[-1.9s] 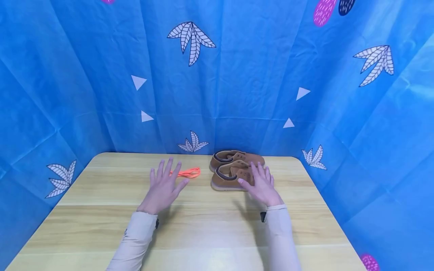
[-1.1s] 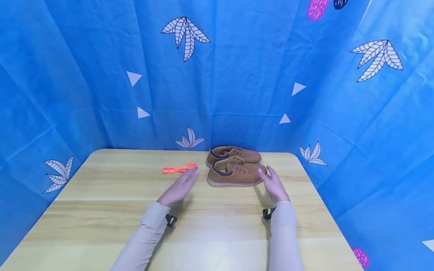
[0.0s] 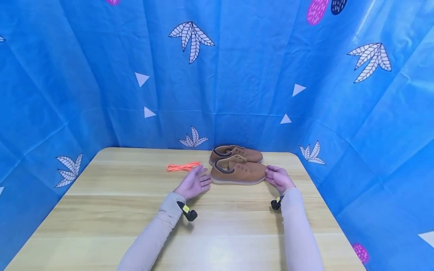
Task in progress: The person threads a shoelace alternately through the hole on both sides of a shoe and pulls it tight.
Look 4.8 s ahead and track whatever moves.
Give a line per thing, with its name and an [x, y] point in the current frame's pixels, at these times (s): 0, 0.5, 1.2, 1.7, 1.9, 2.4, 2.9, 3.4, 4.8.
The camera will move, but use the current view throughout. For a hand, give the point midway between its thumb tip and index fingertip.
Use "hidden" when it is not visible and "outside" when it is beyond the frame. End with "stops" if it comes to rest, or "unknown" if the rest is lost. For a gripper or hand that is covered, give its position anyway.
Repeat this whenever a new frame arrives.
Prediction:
brown shoe: [237, 172] [229, 180] [212, 195] [209, 202] [207, 204] [205, 207] [205, 200] [205, 199] [199, 199]
left hand: [201, 169] [189, 175] [185, 197] [180, 206] [178, 209] [175, 212] [176, 205] [176, 204] [178, 203]
right hand: [264, 170] [254, 179] [238, 194] [234, 201] [233, 203] [231, 207] [230, 200] [230, 199] [194, 164]

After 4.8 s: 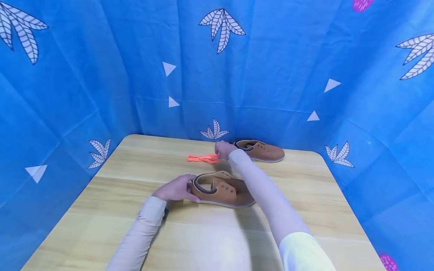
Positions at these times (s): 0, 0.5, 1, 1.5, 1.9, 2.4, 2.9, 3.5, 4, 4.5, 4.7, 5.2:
brown shoe: [221, 192] [221, 192] [224, 193] [222, 194] [241, 216] [249, 217] [272, 227] stops
orange shoelace: [205, 158] [206, 158] [208, 140] [222, 127] [255, 115] [350, 147] [259, 242] [249, 236] [240, 217] [236, 215] [238, 222] [240, 236]
left hand: [199, 193] [199, 193] [198, 193] [199, 193] [202, 207] [203, 210] [207, 194] [216, 219] [192, 218] [178, 217] [182, 219] [206, 220]
right hand: [214, 156] [214, 151] [210, 121] [220, 81] [257, 45] [291, 81] [230, 212] [232, 218] [261, 218] [284, 216] [288, 223] [231, 220]

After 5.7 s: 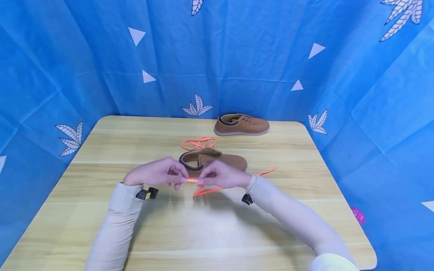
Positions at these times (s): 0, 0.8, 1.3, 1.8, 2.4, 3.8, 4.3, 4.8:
brown shoe: [207, 162] [207, 162] [207, 162] [218, 169] stops
orange shoelace: [205, 191] [208, 205] [206, 203] [207, 202] [207, 202] [208, 202] [209, 199] [213, 196]
left hand: [184, 182] [195, 190] [206, 172] [211, 163] [211, 166] [216, 167] [216, 162] [206, 147]
right hand: [195, 186] [203, 196] [212, 183] [219, 179] [215, 178] [220, 165] [216, 159] [216, 160]

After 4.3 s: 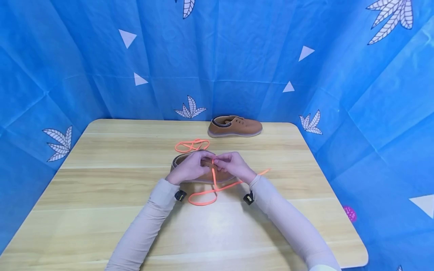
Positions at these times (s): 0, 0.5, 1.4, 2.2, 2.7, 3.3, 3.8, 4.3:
orange shoelace: [203, 202] [207, 199] [201, 186] stops
left hand: [210, 164] [199, 149] [196, 155] stops
right hand: [210, 162] [210, 163] [211, 149] [213, 164] [208, 160] [211, 151] [206, 154] [205, 148]

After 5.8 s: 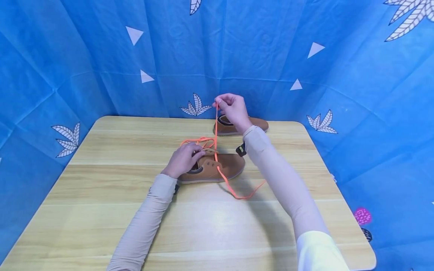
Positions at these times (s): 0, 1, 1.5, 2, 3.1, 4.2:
brown shoe: [210, 168] [255, 220] [257, 224] [273, 233] stops
orange shoelace: [217, 161] [270, 213] [273, 218] [302, 251] [263, 225] [269, 224]
left hand: [202, 154] [229, 196] [229, 192] [263, 209] [262, 222] [262, 232]
right hand: [212, 99] [257, 119] [276, 144] [287, 224] [252, 216] [267, 223]

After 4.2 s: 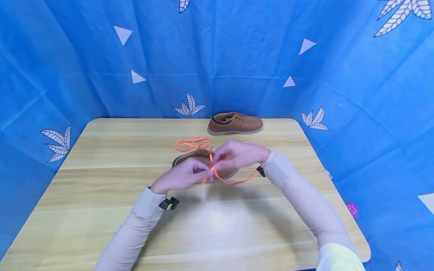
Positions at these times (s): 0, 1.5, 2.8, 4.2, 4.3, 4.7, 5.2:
brown shoe: [205, 162] [206, 171] stops
orange shoelace: [216, 172] [215, 169] [211, 160] [214, 164] [213, 163] stops
left hand: [209, 178] [202, 167] [206, 164] [178, 134] [174, 131] [166, 123] [161, 120]
right hand: [213, 170] [212, 172] [210, 170] [224, 164] stops

